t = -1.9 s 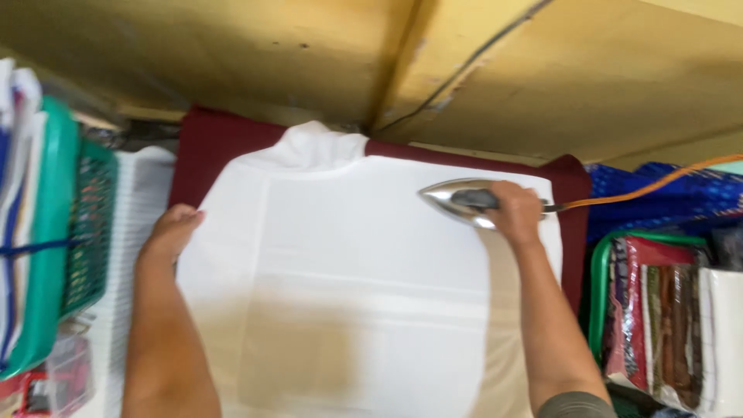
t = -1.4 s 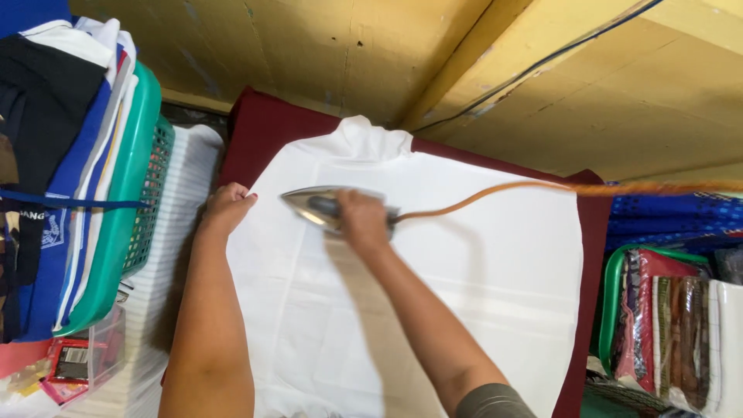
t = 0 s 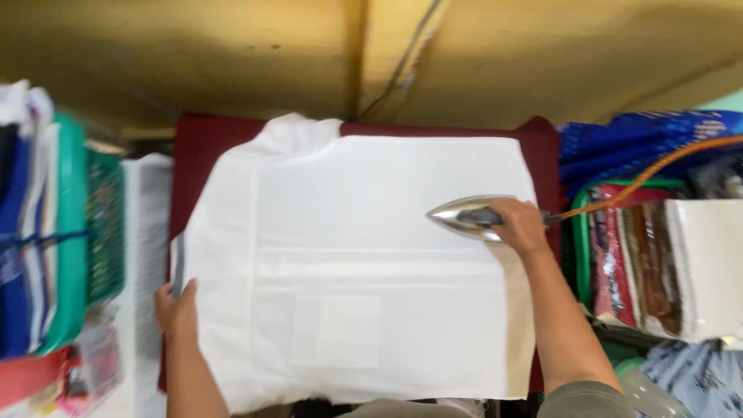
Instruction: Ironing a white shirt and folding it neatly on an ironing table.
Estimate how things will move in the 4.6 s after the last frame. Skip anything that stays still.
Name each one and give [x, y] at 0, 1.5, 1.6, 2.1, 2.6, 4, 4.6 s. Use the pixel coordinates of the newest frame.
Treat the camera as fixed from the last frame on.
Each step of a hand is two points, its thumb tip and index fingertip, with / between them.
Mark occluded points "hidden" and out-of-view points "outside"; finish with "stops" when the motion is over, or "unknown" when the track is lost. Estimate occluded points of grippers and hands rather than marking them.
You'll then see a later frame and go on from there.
silver iron with orange cord: [478, 217] [534, 266] [545, 262] [549, 229] [543, 213] [537, 213] [494, 182]
white long-sleeved shirt: [358, 267] [364, 249] stops
left hand: [195, 280]/[172, 285] [343, 281]/[337, 253] stops
right hand: [494, 220]/[490, 207] [552, 277]/[561, 273] [557, 276]/[569, 272] [564, 239]/[575, 236] [557, 222]/[571, 218] [551, 220]/[566, 212] [513, 189]/[515, 176]

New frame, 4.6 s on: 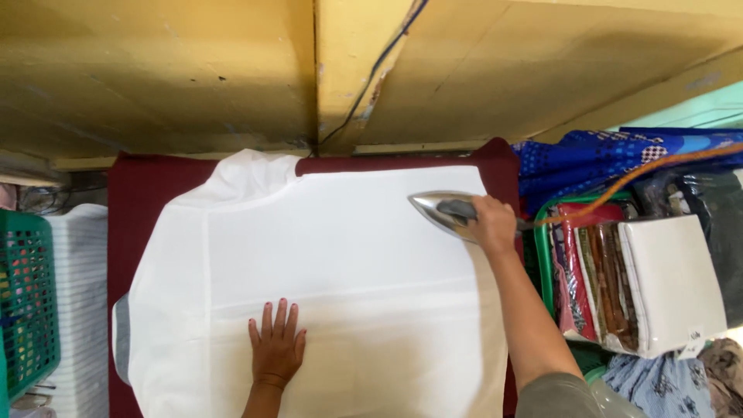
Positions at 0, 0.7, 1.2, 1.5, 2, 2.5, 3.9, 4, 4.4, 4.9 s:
silver iron with orange cord: [454, 212] [400, 178] [400, 178] [432, 178] [448, 196] [370, 183] [283, 253] [258, 273] [358, 270] [508, 283]
white long-sleeved shirt: [319, 296] [319, 296] [319, 296] [319, 296] [319, 296] [319, 296] [319, 296] [319, 296] [319, 296] [331, 312]
left hand: [302, 331]/[293, 305] [304, 333]/[295, 306] [304, 332]/[295, 305] [304, 332]/[294, 306] [305, 331]/[295, 305] [304, 333]/[295, 307] [305, 334]/[293, 309] [298, 337]/[289, 315] [188, 374]/[158, 362] [157, 384]/[154, 385]
right hand: [474, 218]/[474, 206] [420, 178]/[418, 171] [418, 174]/[418, 169] [457, 179]/[453, 170] [466, 202]/[466, 191] [393, 185]/[389, 175] [295, 245]/[290, 242] [268, 272]/[259, 261] [367, 264]/[361, 256] [529, 285]/[530, 281]

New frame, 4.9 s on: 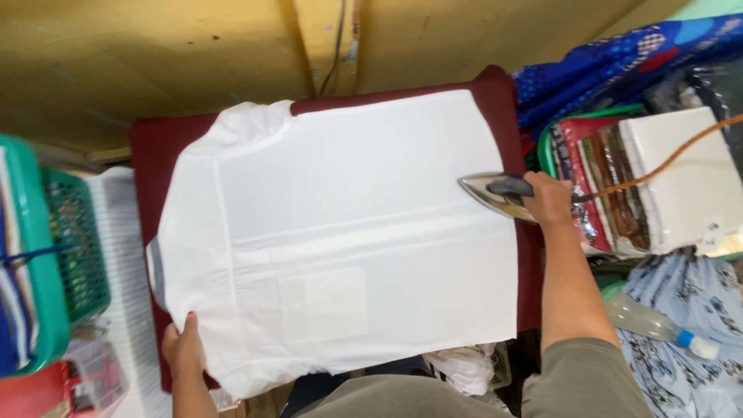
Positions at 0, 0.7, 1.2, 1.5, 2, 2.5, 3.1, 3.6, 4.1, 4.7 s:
silver iron with orange cord: [506, 194] [310, 241] [321, 247] [429, 231] [515, 214] [508, 202] [503, 212] [388, 239] [462, 217] [519, 174]
left hand: [192, 312]/[190, 316] [190, 300]/[201, 296] [186, 299]/[192, 298] [187, 298]/[193, 302] [187, 298]/[193, 302] [193, 313]/[193, 316] [199, 312]/[172, 311] [245, 289]/[217, 272] stops
right hand: [528, 193]/[527, 187] [319, 234]/[313, 228] [331, 245]/[329, 237] [452, 230]/[452, 226] [525, 219]/[543, 216] [527, 210]/[537, 204] [519, 211]/[525, 207] [401, 244]/[396, 235] [480, 220]/[479, 214] [533, 178]/[545, 174]

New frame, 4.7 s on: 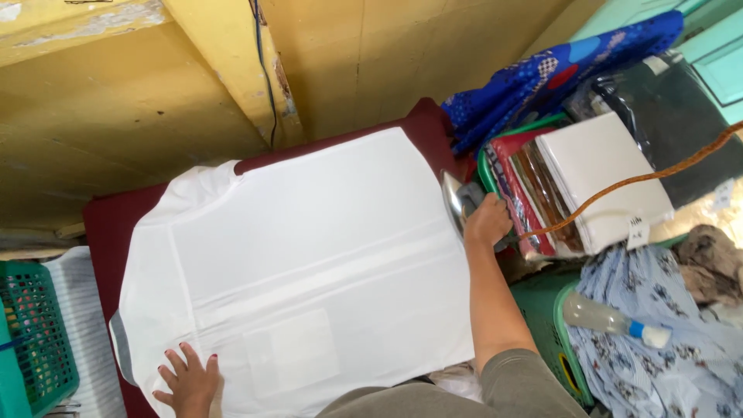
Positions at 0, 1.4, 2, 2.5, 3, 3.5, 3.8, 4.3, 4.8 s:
silver iron with orange cord: [467, 206] [436, 158] stops
white long-sleeved shirt: [296, 279] [296, 279] [296, 270] [295, 298] [284, 300] [284, 271] [280, 268] [270, 286] [218, 363]
left hand: [214, 356]/[181, 347] outside outside outside outside [154, 343]/[157, 342] [180, 407]/[172, 399] outside outside/[205, 412]
right hand: [481, 207]/[491, 203] [464, 323]/[465, 318] [465, 341]/[467, 337] [480, 345]/[487, 334] [479, 287]/[478, 286] [428, 241]/[433, 239] [389, 262]/[393, 254] outside outside/[200, 399]

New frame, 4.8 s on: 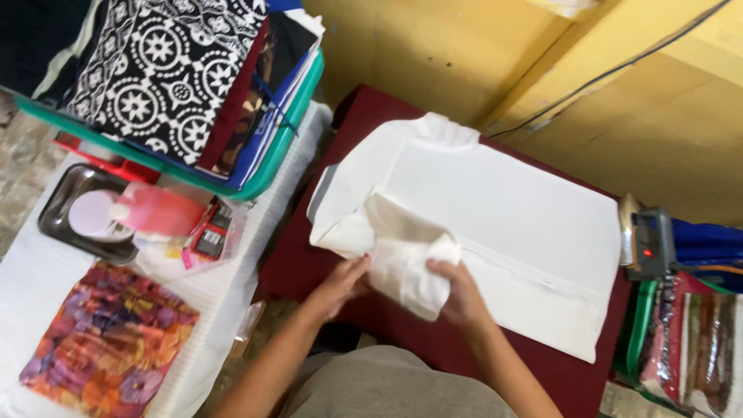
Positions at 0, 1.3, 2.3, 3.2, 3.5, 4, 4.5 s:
white long-sleeved shirt: [470, 232] [448, 212] [466, 207] [509, 219] [509, 219] [509, 219] [485, 204]
left hand: [371, 257]/[379, 262] [326, 248]/[323, 247] [392, 235]/[403, 233] [450, 276]/[464, 259] [458, 304]/[463, 275] [438, 309]/[442, 279] [372, 287]/[369, 259]
right hand: [426, 262]/[415, 248] [583, 63]/[578, 46] [473, 266]/[476, 259] [554, 301]/[556, 296] [476, 308]/[483, 286] [516, 294]/[515, 291] [398, 254]/[403, 239]

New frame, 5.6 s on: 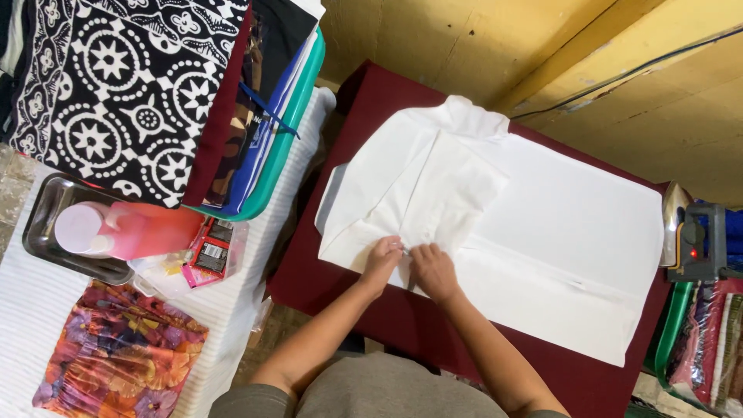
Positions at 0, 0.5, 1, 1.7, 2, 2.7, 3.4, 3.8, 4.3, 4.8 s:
silver iron with orange cord: [693, 236] [693, 236] [693, 236] [693, 236] [693, 236] [693, 236] [693, 236] [678, 200] [670, 219] [480, 285]
white long-sleeved shirt: [490, 223] [483, 224] [487, 214] [488, 221] [476, 218] stops
left hand: [400, 251]/[401, 241] [435, 239]/[442, 240] [424, 217]/[433, 219] [359, 231]/[370, 234] [335, 226]/[338, 234] [327, 234]/[324, 236] [387, 236]/[381, 210] [318, 248]/[302, 227] [310, 248]/[291, 236] [326, 238]/[317, 224]
right hand: [415, 264]/[414, 255] [569, 148]/[562, 148] outside [612, 346]/[611, 329] [607, 348]/[608, 332] [594, 349]/[593, 332] [559, 296]/[579, 283] [665, 215]/[680, 211] [678, 242]/[692, 239] [484, 286]/[488, 272]

